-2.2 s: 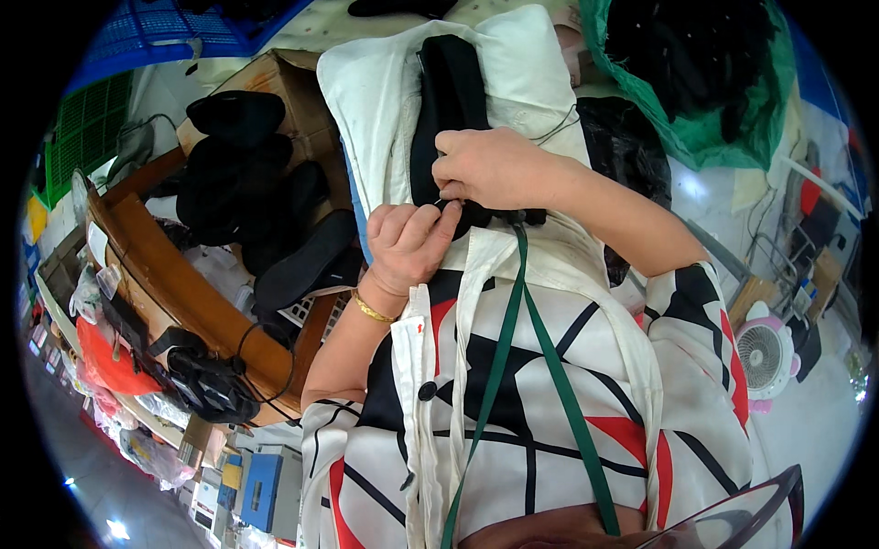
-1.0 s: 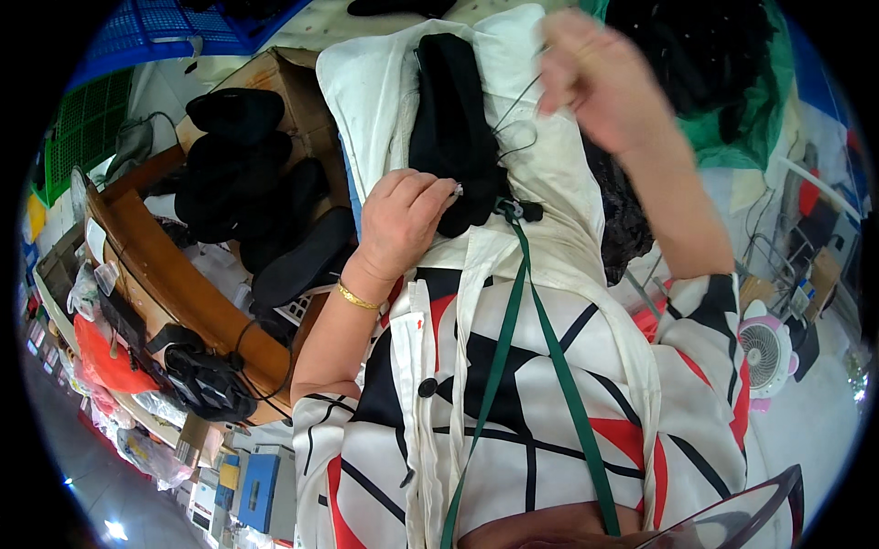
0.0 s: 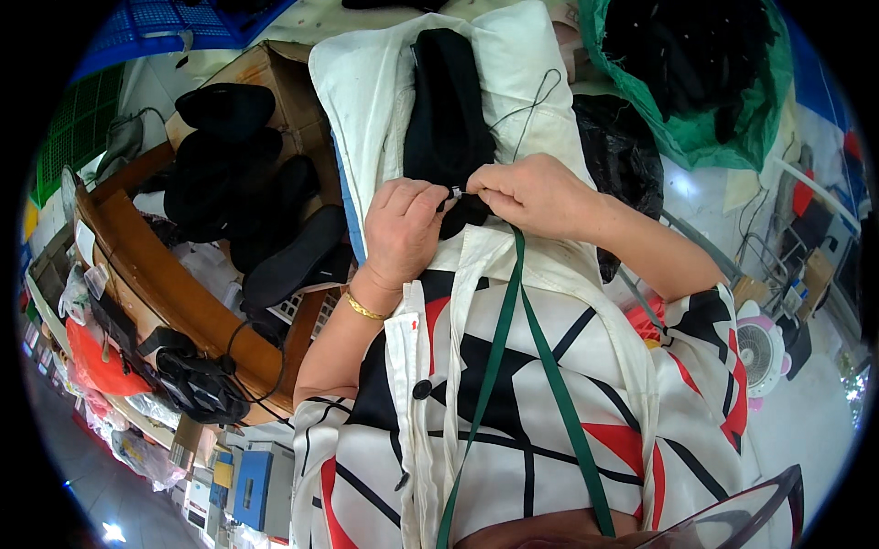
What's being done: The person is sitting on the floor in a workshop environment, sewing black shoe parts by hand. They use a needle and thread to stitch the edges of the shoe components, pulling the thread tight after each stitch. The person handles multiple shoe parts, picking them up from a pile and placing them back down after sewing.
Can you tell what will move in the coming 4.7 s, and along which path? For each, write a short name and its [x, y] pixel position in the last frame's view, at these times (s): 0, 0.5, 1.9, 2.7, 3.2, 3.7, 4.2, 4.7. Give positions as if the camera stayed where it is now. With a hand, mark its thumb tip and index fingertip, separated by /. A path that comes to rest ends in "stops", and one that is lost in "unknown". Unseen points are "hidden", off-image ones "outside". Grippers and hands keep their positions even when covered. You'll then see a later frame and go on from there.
black cloth shoe: [448, 126] [447, 126] [446, 116] [454, 131] [451, 129] [444, 124] [348, 129] [381, 146]
needle with black thread: [464, 192] [460, 192] [448, 183] [524, 50] [594, 37] [640, 34] [672, 35] [530, 46]
left hand: [443, 203]/[444, 193] [442, 200]/[440, 191] [441, 216]/[451, 195] [449, 201]/[450, 186] [447, 191]/[435, 189] [437, 210]/[408, 213] [262, 112]/[284, 76] [318, 110]/[309, 117]
right hand: [489, 196]/[478, 190] [478, 198]/[477, 190] [450, 181]/[457, 176] unknown

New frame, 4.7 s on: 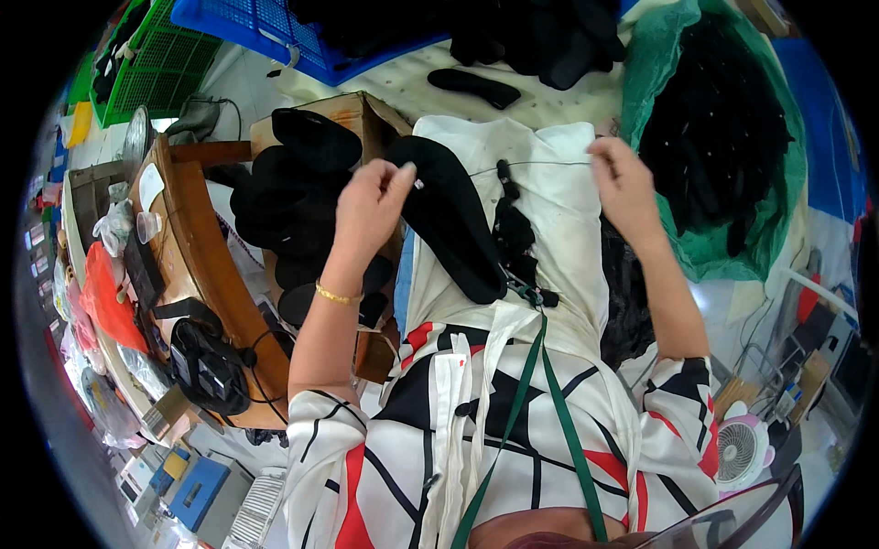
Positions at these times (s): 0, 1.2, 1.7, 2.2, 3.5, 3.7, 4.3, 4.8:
needle with black thread: [577, 163] [496, 135] [469, 207] [569, 194] [439, 183] [437, 184] [445, 181] [448, 183]
left hand: [409, 173]/[398, 175] [437, 191]/[423, 168] [432, 190]/[426, 175] [444, 169]/[416, 170] [425, 173]/[419, 186] [424, 172]/[419, 185] [430, 172]/[424, 184] [431, 171]/[427, 182]
right hand: [596, 158]/[594, 148] [494, 123]/[487, 146] [487, 216]/[484, 222] [574, 205]/[569, 193] [452, 201]/[456, 194] [455, 204]/[457, 196] [467, 195]/[466, 191] [466, 199]/[466, 192]

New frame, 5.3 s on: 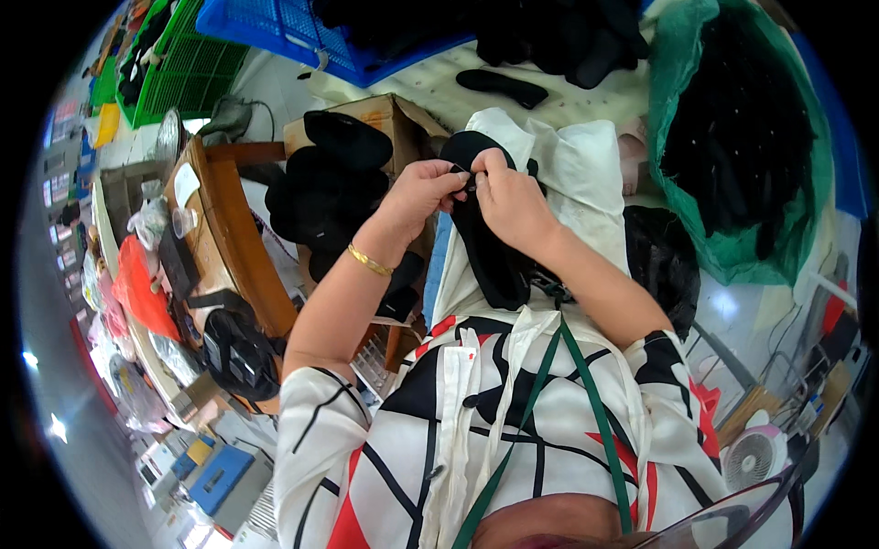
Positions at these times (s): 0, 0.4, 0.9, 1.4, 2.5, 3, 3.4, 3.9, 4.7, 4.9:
black cloth shoe: [481, 233] [490, 233] [487, 220] [491, 219] [477, 219] [511, 270] [508, 272] [508, 273] [506, 274] [513, 269]
needle with black thread: [472, 174] [460, 156] [538, 142] [605, 150] [504, 177] [584, 205] [592, 250] [537, 240] [533, 229] [599, 244]
left hand: [465, 174]/[466, 180] [454, 157]/[463, 177] [450, 155]/[453, 183] [463, 161]/[453, 167] [478, 161]/[496, 145] [519, 229]/[538, 204] [537, 243]/[521, 245] [522, 243]/[511, 242] [526, 231]/[526, 234] [514, 225]/[514, 232]
right hand: [480, 177]/[484, 167] [467, 165]/[474, 162] [539, 141]/[533, 152] [626, 145]/[628, 123] [512, 172]/[507, 199] [586, 211]/[586, 209] [601, 255]/[599, 243] [554, 248]/[557, 242] [538, 225]/[538, 223] [624, 229]/[618, 234]

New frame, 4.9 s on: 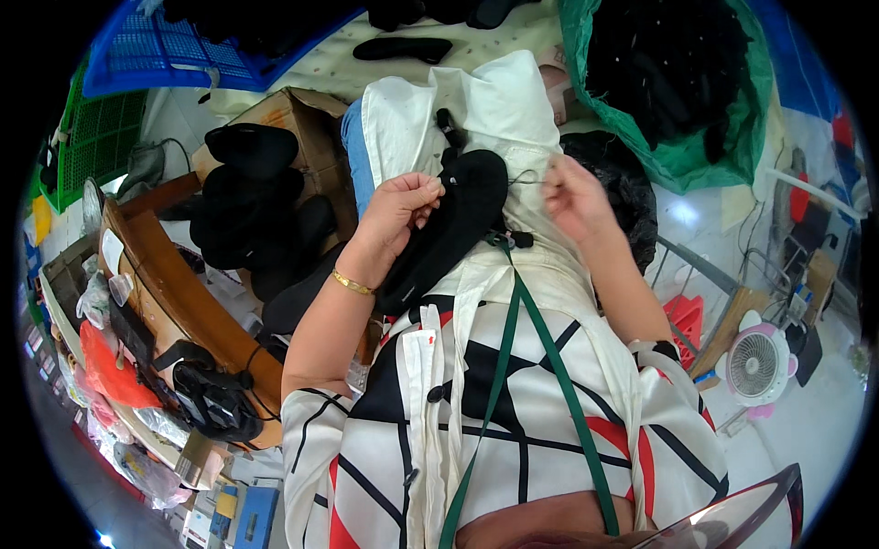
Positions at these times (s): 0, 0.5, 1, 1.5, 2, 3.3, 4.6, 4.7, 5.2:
needle with black thread: [536, 181] [613, 182] [666, 206] [551, 202] [509, 185] [656, 173] [505, 325] [504, 312] [504, 312]
small thread snips: [497, 239] [497, 239] [497, 239] [497, 239] [497, 239] [497, 239] [497, 239] [494, 233] [478, 197]
left hand: [437, 184]/[439, 191] [450, 187]/[430, 196] [458, 185]/[445, 164] [455, 188]/[446, 189] [448, 191]/[449, 203] [445, 190]/[449, 184] [449, 170]/[450, 172] [452, 169]/[454, 170] [455, 175]/[458, 177]
right hand: [559, 159]/[554, 165] [661, 185]/[658, 189] [696, 209]/[697, 209] [509, 207]/[518, 201] [481, 194]/[481, 187] [675, 164]/[673, 168] [486, 227]/[508, 210] [488, 257]/[515, 237] [481, 222]/[498, 205]

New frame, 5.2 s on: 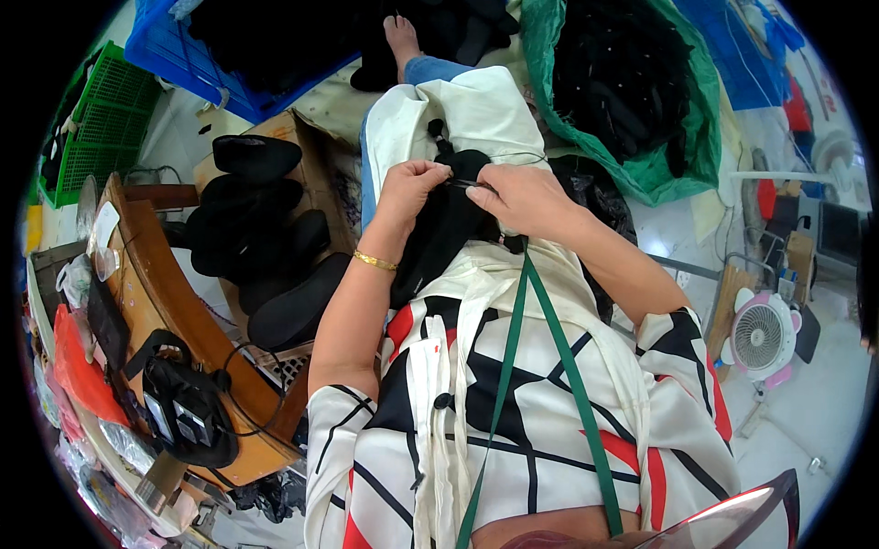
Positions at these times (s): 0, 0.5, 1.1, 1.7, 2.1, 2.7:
black cloth shoe: [442, 226] [440, 225] [439, 225] [434, 213] [457, 210] [438, 201]
needle with black thread: [519, 156] [519, 156] [519, 156] [457, 140] [524, 157] [650, 211]
small thread snips: [471, 184] [473, 183] [474, 187] [482, 244] stops
left hand: [449, 167]/[451, 171] [450, 167]/[452, 171] [448, 167]/[451, 170] [442, 200]/[447, 192] [446, 201]/[440, 204] [437, 218]/[441, 205]
right hand: [477, 199]/[490, 189] [476, 186]/[486, 178] [469, 192]/[484, 184] [492, 210]/[497, 203] [515, 214]/[519, 209] [676, 191]/[675, 194]

